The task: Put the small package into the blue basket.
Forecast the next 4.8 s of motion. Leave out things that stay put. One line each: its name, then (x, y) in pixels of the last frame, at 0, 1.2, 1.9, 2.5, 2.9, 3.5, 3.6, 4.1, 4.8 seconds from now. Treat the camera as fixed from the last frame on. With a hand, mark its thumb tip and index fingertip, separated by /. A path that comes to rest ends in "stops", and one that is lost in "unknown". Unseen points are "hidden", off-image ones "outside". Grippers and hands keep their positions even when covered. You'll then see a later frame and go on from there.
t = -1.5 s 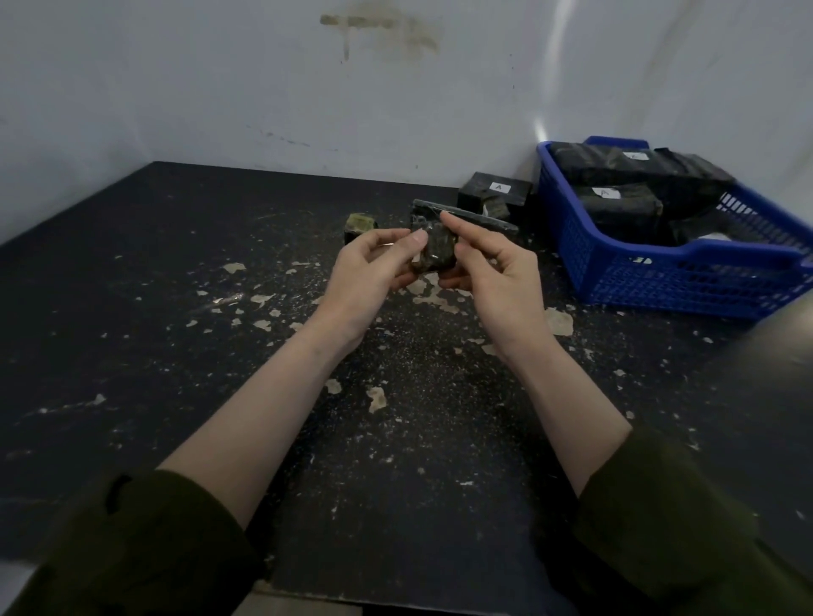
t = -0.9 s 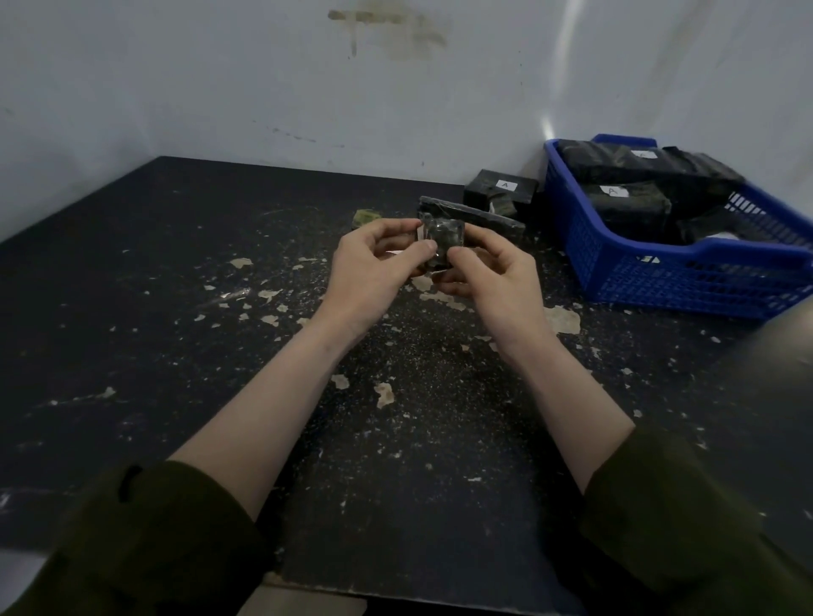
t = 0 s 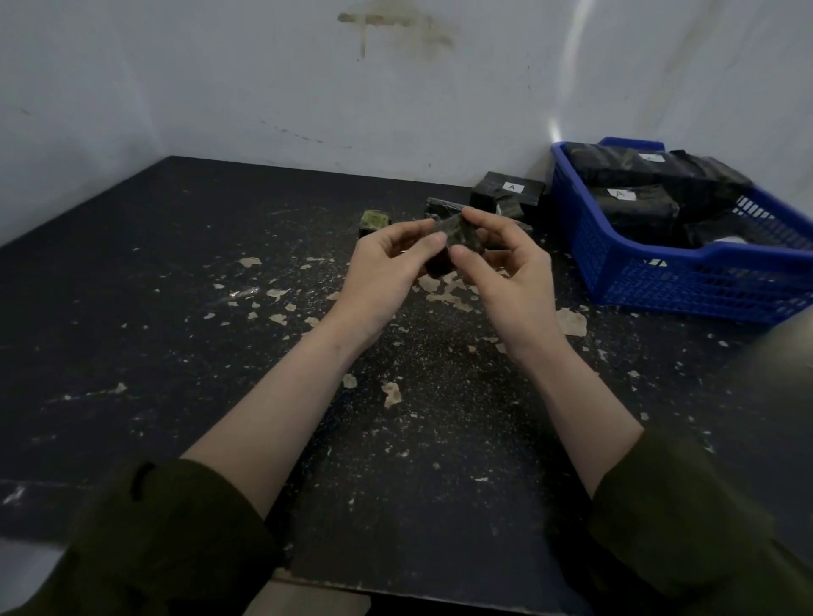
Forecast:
small dark wrapped package labeled A: (451, 244) (438, 244) (441, 250) (451, 237) (454, 238) (448, 240) (446, 236) (444, 236) (437, 234)
left hand: (436, 238)/(440, 224) (427, 233)/(423, 232) (442, 250)/(439, 237) (426, 246)/(429, 233) (445, 238)/(449, 241) (438, 244)/(444, 236) (428, 243)/(430, 224) (442, 240)/(427, 223) (423, 232)/(442, 233)
right hand: (453, 246)/(462, 211) (455, 256)/(458, 228) (448, 262)/(451, 237) (450, 254)/(466, 203) (462, 251)/(469, 224) (460, 246)/(472, 222) (465, 244)/(473, 217) (458, 253)/(466, 225) (457, 245)/(465, 223)

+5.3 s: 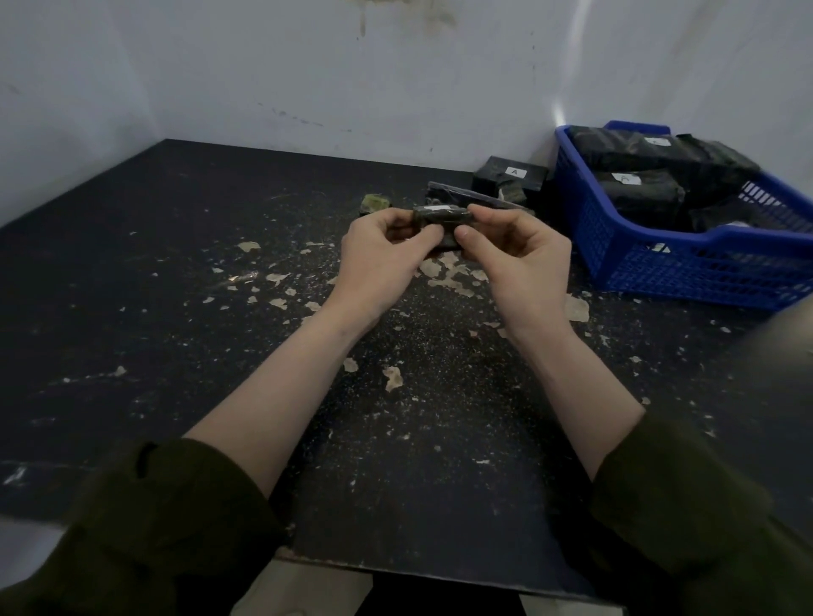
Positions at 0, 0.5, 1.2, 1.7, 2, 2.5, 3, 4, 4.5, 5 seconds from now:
small dark wrapped package labeled A: (443, 224) (455, 221) (470, 257) (457, 246) (458, 235) (654, 225) (789, 178) (689, 205) (684, 214) (684, 214)
left hand: (445, 226)/(438, 219) (446, 221)/(448, 219) (452, 250)/(447, 239) (445, 243)/(444, 244) (445, 236)/(444, 231) (605, 227)/(598, 211) (688, 185)/(689, 170) (652, 181)/(650, 160) (463, 184)/(454, 158) (362, 240)/(343, 216)
right hand: (458, 234)/(468, 210) (475, 237)/(478, 204) (472, 238)/(468, 218) (464, 243)/(468, 218) (466, 251)/(466, 213) (641, 260)/(656, 200) (775, 201)/(788, 171) (697, 223)/(682, 191) (567, 179)/(556, 153) (378, 266)/(408, 211)

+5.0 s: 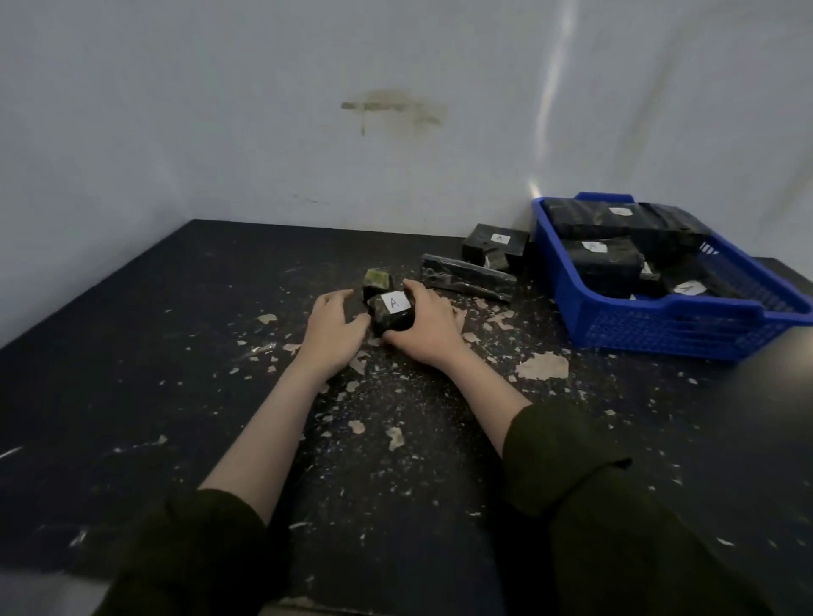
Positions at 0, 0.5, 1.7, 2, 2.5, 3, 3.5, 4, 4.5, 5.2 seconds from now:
oblong dark wrapped package labeled A: (391, 310) (411, 317) (435, 323) (442, 318) (433, 307) (430, 314) (436, 318) (425, 301) (441, 311) (444, 309)
left hand: (366, 311)/(349, 289) (398, 306)/(400, 298) (425, 317)/(421, 317) (430, 314)/(416, 299) (432, 304)/(417, 292) (426, 306)/(426, 300) (435, 313)/(429, 303) (416, 293)/(428, 292) (412, 285)/(425, 296) (424, 307)/(418, 287)
right hand: (380, 332)/(405, 282) (412, 331)/(431, 298) (446, 324)/(449, 301) (450, 318)/(460, 296) (443, 318)/(450, 290) (438, 324)/(440, 295) (438, 328)/(439, 291) (429, 321)/(443, 288) (448, 321)/(446, 293) (453, 315)/(462, 287)

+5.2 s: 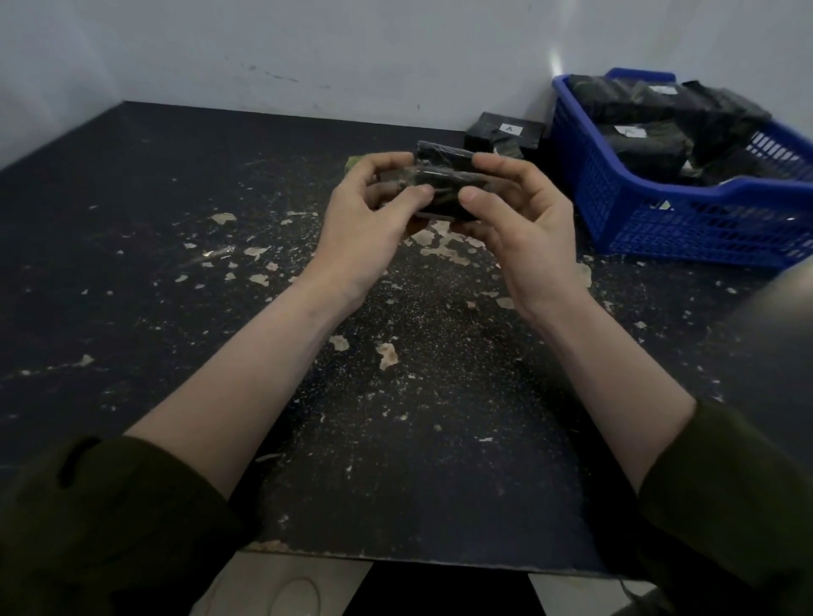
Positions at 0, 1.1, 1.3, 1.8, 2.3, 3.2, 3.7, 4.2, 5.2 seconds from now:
left hand: (422, 192)/(413, 166) (444, 196)/(430, 189) (443, 195)/(434, 180) (403, 180)/(420, 185) (427, 204)/(419, 181) (427, 179)/(412, 173) (434, 212)/(417, 167) (421, 213)/(417, 168) (430, 197)/(423, 196)
right hand: (461, 200)/(472, 164) (446, 209)/(447, 180) (452, 205)/(455, 176) (437, 221)/(463, 157) (448, 213)/(448, 183) (455, 212)/(456, 163) (452, 210)/(459, 175) (469, 196)/(478, 174) (454, 204)/(462, 187)

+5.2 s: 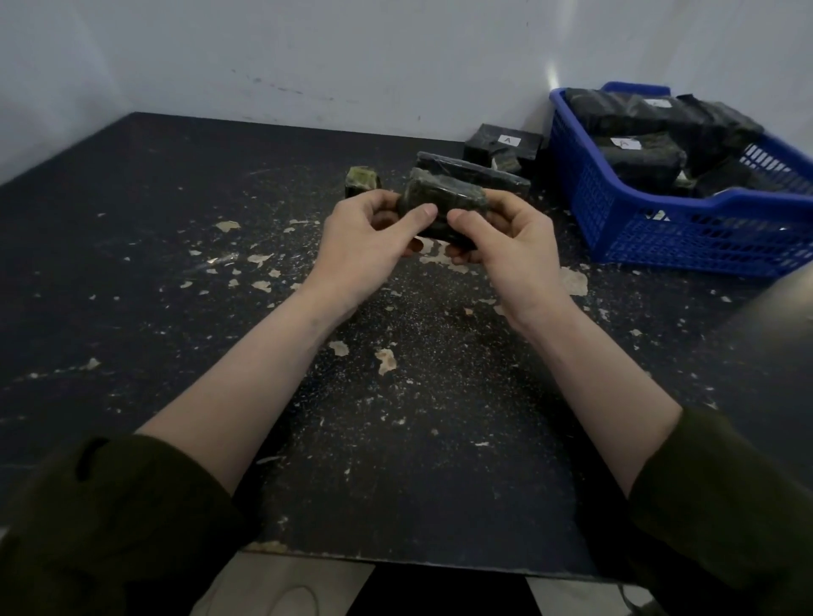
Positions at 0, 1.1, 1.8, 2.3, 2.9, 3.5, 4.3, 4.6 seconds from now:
oblong dark wrapped package labeled A: (442, 207) (448, 228) (452, 206) (554, 182) outside (629, 191) stops
left hand: (430, 207)/(423, 205) (435, 222)/(422, 190) (420, 209)/(420, 185) (495, 182)/(509, 163) (777, 82)/(791, 73) (611, 143)/(622, 133) (509, 137)/(518, 125) (396, 123)/(380, 100)
right hand: (453, 213)/(461, 197) (444, 235)/(459, 208) (460, 217)/(468, 198) (541, 215)/(577, 141) (809, 151)/outside (628, 203)/(623, 185) (641, 195)/(607, 193) (634, 102)/(598, 104)

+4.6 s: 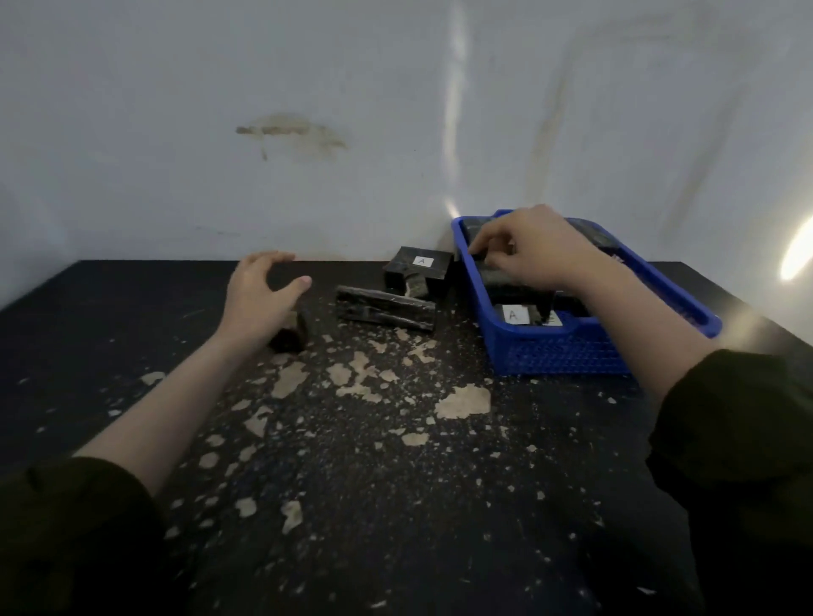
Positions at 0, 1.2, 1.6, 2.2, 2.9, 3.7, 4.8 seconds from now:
small green-black cube package labeled A: (290, 333) (333, 362) (345, 362) (387, 379) (351, 365) stops
left hand: (307, 277)/(295, 256) (316, 339)/(340, 357) (345, 388)/(340, 346) (344, 365)/(350, 379) (339, 372)/(337, 356) (340, 364)/(337, 336) (342, 363)/(338, 352)
right hand: (497, 251)/(472, 252) (332, 378)/(340, 332) (365, 372)/(361, 354) (371, 356)/(361, 342) (360, 372)/(358, 349) (361, 365)/(366, 339) (348, 382)/(355, 342)

